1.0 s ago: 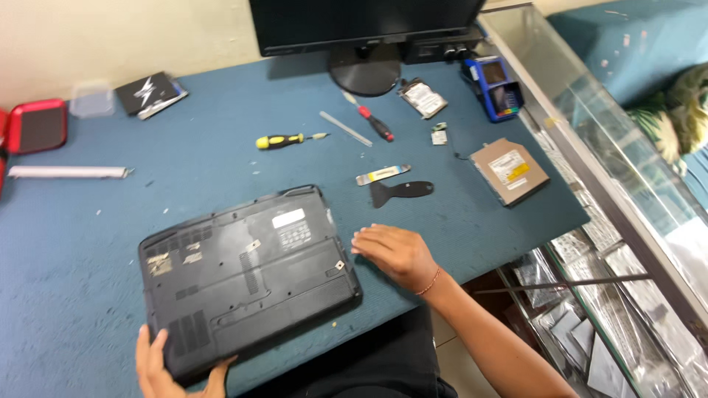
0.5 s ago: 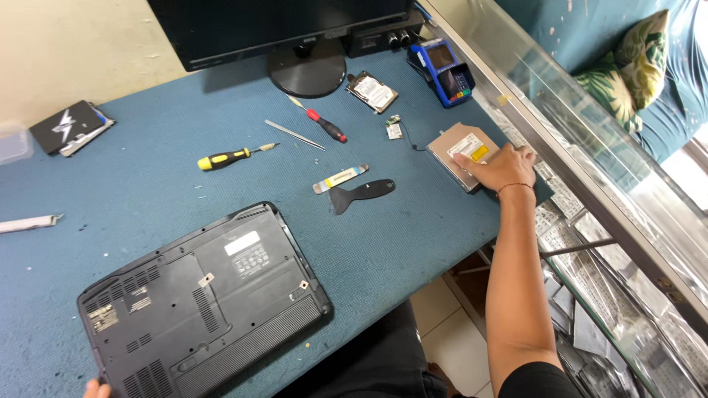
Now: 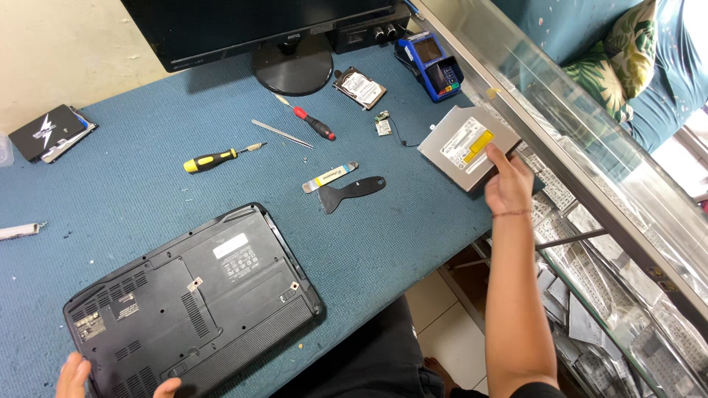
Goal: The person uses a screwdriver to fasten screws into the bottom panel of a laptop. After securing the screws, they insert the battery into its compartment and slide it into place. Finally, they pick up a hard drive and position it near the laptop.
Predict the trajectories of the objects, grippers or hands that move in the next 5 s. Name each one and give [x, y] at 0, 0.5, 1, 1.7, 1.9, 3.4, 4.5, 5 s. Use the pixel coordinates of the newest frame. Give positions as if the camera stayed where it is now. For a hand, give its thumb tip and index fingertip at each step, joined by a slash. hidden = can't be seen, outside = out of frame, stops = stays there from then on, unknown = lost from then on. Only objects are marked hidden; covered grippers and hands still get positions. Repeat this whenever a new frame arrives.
silver laptop optical drive: [468, 147] [336, 223] [307, 229] [301, 234] [299, 236] [292, 230] [285, 261] [306, 239]
right hand: [488, 152]/[500, 152] [365, 189]/[360, 168] [330, 195]/[325, 177] [325, 199]/[315, 187] [324, 199]/[316, 181] [323, 196]/[315, 181] [344, 227]/[332, 221] [347, 212]/[336, 204]

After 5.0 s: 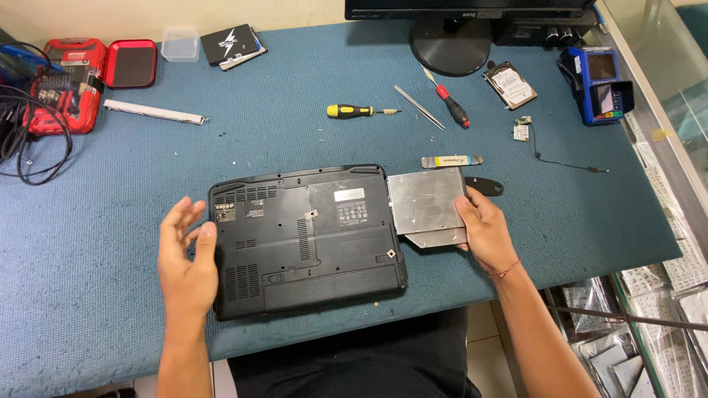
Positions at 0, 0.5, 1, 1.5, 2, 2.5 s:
left hand: [212, 226]/[189, 200] [205, 242]/[191, 220] [207, 242]/[196, 221] [213, 242]/[198, 222] stops
right hand: [463, 199]/[453, 187] [453, 201]/[442, 192] [453, 203]/[442, 203] [452, 203]/[443, 203] [446, 193]/[443, 203] [457, 197]/[449, 206]

